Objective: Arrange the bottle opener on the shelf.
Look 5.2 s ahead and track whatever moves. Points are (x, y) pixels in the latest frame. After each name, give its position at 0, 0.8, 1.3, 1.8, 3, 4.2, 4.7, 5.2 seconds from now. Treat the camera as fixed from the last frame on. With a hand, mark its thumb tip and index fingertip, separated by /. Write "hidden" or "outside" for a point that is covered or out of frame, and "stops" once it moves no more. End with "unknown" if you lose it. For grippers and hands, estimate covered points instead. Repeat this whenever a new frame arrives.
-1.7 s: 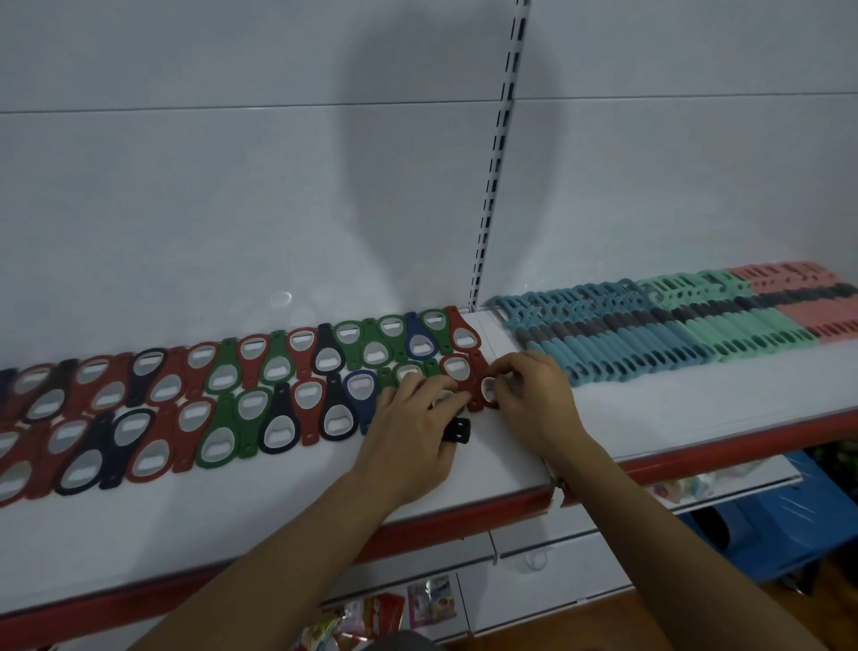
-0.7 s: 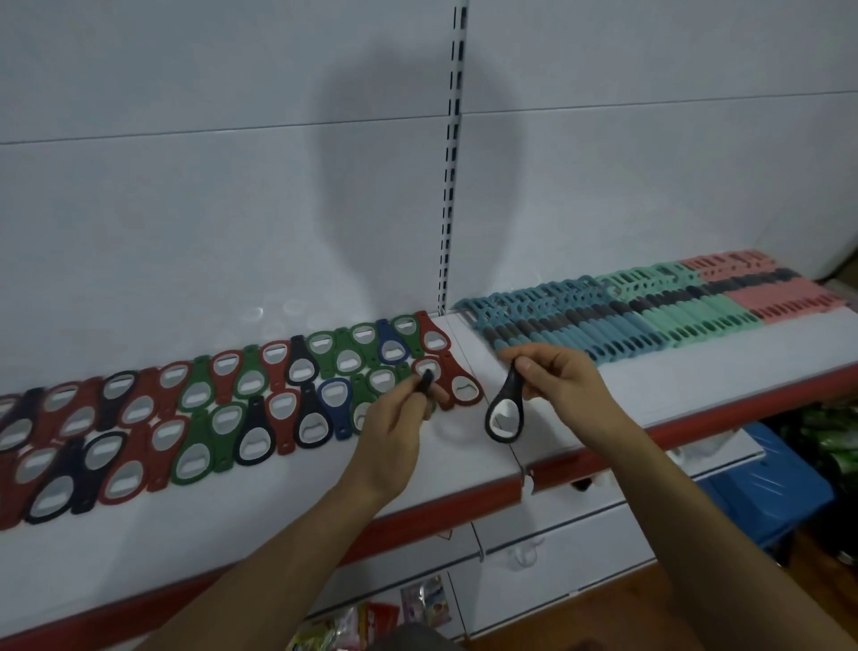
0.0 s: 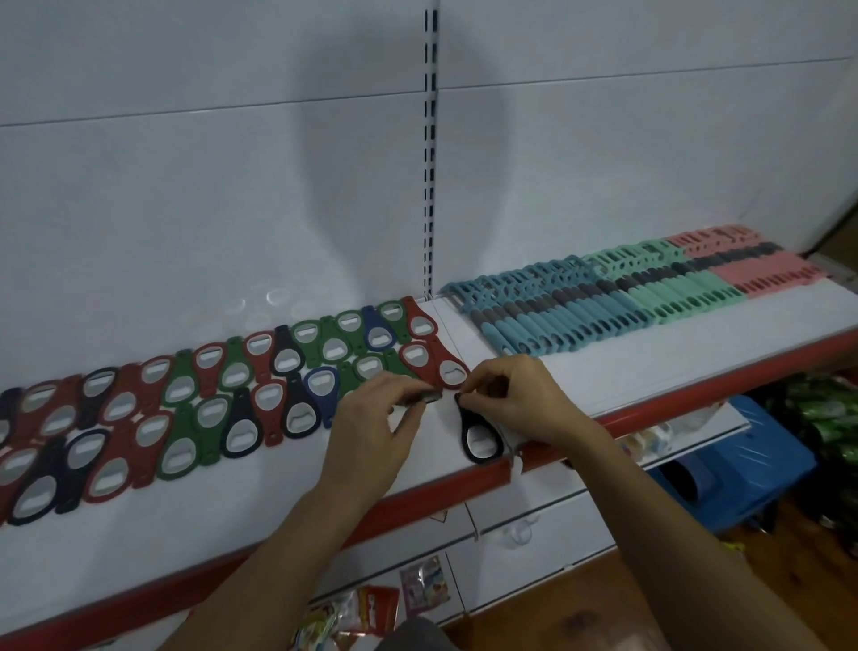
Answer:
black bottle opener: (422, 397) (453, 431) (452, 431) (451, 429) hidden hidden hidden hidden
left hand: (422, 401)/(431, 389) (448, 436)/(451, 431) (446, 435)/(451, 428) (440, 435)/(447, 427) outside outside outside outside
right hand: (462, 397)/(464, 392) (476, 408)/(468, 401) (474, 409)/(468, 401) (472, 400)/(467, 396) outside outside outside outside

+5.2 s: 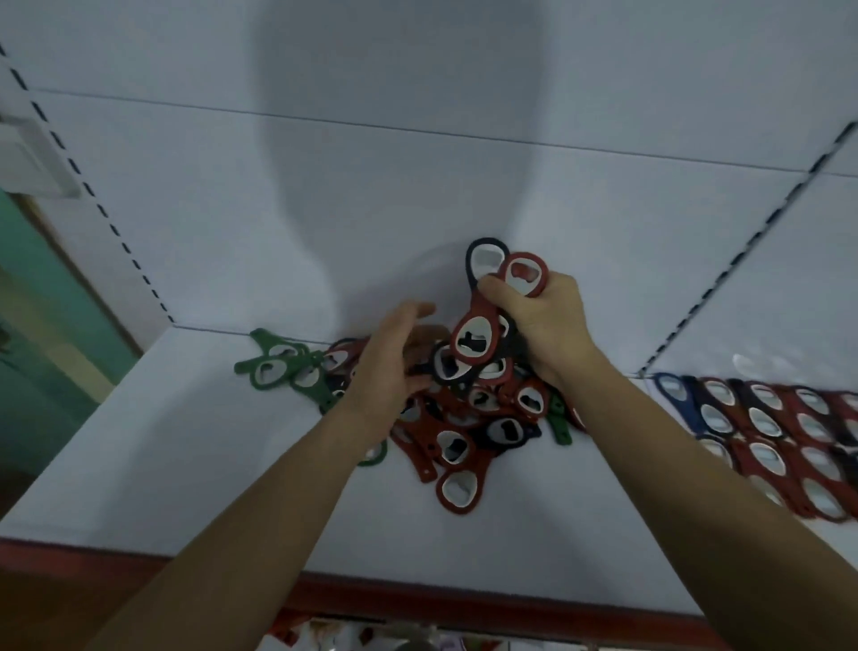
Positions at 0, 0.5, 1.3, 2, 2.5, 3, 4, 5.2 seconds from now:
bunch of red and black bottle openers: (485, 315) (552, 369) outside outside outside outside outside outside
red bottle opener: (516, 285) (578, 333) outside outside outside outside outside outside
black bottle opener: (485, 264) (543, 320) outside outside outside outside outside outside
left hand: (418, 297)/(441, 309) (584, 379)/(597, 392) outside outside outside outside outside outside
right hand: (481, 285)/(485, 291) (558, 308)/(559, 311) outside outside outside outside outside outside

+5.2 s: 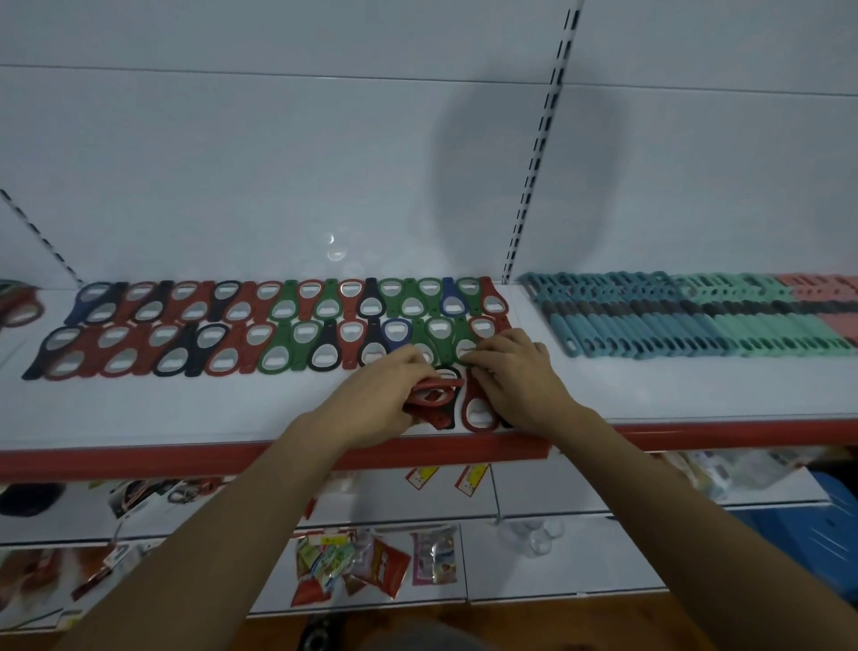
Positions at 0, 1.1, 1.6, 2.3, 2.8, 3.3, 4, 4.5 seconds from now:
bunch of red and black bottle openers: (432, 393) (435, 378) (438, 338) (465, 331) (475, 342) (367, 340) (346, 365) (363, 364)
red bottle opener: hidden hidden hidden hidden hidden (425, 303) (412, 386) (407, 401)
left hand: (422, 414)/(442, 382) (454, 396)/(442, 387) (450, 359)/(430, 359) (473, 354)/(459, 350) (473, 365)/(468, 360) (404, 320)/(414, 341) (357, 336)/(376, 344) (392, 377)/(378, 380)
right hand: (474, 364)/(464, 354) (544, 350)/(530, 349) (540, 360)/(524, 335) (570, 366)/(552, 353) (506, 345)/(485, 321) (460, 283)/(456, 282) (417, 353)/(413, 343) (390, 331)/(380, 320)

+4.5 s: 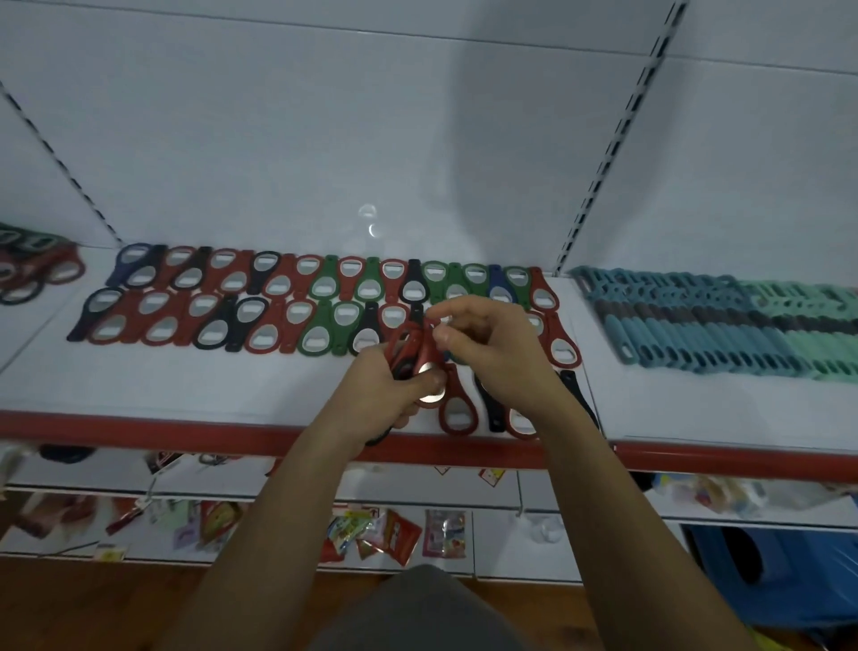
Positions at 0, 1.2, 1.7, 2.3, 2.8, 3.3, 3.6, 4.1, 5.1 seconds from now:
bunch of red and black bottle openers: (412, 360) (414, 395) (427, 395) (429, 379) (429, 358) (361, 337) (309, 298) (385, 382) (340, 350)
red bottle opener: (429, 360) (423, 392) (440, 396) stops
black bottle opener: hidden hidden hidden hidden (432, 381) (373, 372) (391, 370) (397, 398) (403, 410)
left hand: (441, 375)/(427, 378) (428, 414)/(426, 378) (446, 416)/(445, 389) (450, 403)/(443, 381) (440, 361)/(462, 339) (379, 320)/(389, 324) (326, 305)/(335, 299) (397, 404)/(402, 374) (355, 361)/(351, 374)
right hand: (443, 327)/(432, 314) (467, 407)/(457, 398) (471, 410)/(466, 388) (589, 380)/(574, 362) (542, 349)/(539, 341) (398, 330)/(392, 333) (398, 320)/(400, 327) (437, 362)/(434, 359) (377, 341)/(374, 327)

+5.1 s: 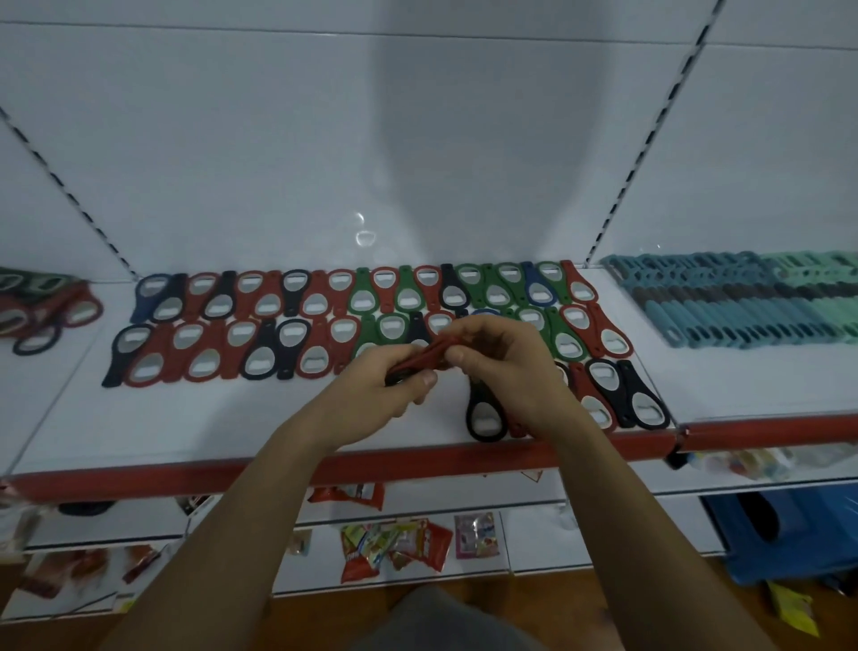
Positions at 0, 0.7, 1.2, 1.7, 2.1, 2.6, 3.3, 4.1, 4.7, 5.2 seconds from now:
bunch of red and black bottle openers: (413, 365) (400, 381) (434, 396) (421, 394) (376, 361) hidden hidden hidden hidden hidden
red bottle opener: (429, 354) (439, 405) (454, 405) stops
red bottle opener: hidden hidden hidden (428, 389) (398, 350) (410, 408) (427, 413) stops
black bottle opener: hidden hidden hidden hidden hidden (365, 394) (392, 406) (391, 408) (399, 405) (399, 407)
left hand: (429, 375)/(427, 389) (425, 398)/(414, 399) (456, 428)/(451, 395) (444, 412)/(440, 398) (394, 378)/(399, 356) (401, 411)/(411, 383) (428, 431)/(429, 402) (382, 385)/(389, 369) (385, 416)/(398, 398) (387, 421)/(399, 398)
right hand: (451, 352)/(445, 338) (441, 361)/(440, 351) (478, 383)/(473, 378) (453, 373)/(447, 366) (436, 331)/(422, 321) (424, 355)/(427, 341) (448, 371)/(444, 370) (455, 374)/(449, 372) (458, 389)/(447, 387) (454, 372)/(449, 373)

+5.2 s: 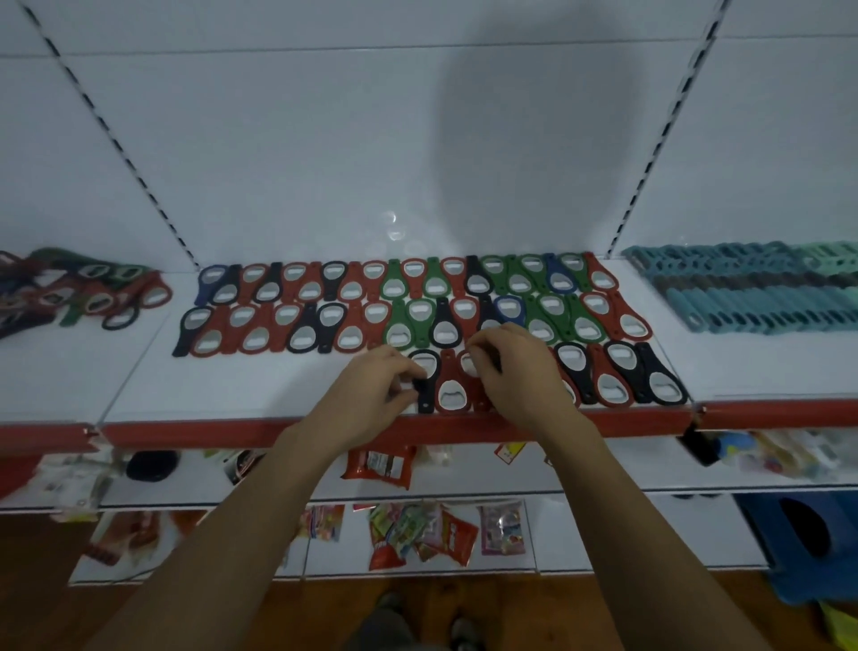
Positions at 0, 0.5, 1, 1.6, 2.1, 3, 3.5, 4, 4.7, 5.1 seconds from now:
pile of mixed bottle openers: (67, 289) (67, 289) (67, 289) (49, 298) (19, 299) (2, 300) outside outside stops
bunch of red, black and green bottle openers: hidden hidden hidden hidden hidden (2, 269) outside outside outside (109, 266)
green bottle opener: hidden hidden hidden hidden hidden hidden (19, 273) (9, 317) (2, 308) (149, 300)
left hand: (414, 391)/(425, 372) (176, 353)/(187, 341) outside outside outside outside outside outside/(9, 235) outside (96, 249)/(106, 234)
right hand: (475, 347)/(471, 349) (243, 315)/(253, 318) (42, 328)/(63, 304) (44, 321)/(85, 265) (28, 332)/(8, 262) (6, 280)/(21, 268) outside/(8, 237) outside outside (149, 266)/(164, 267)

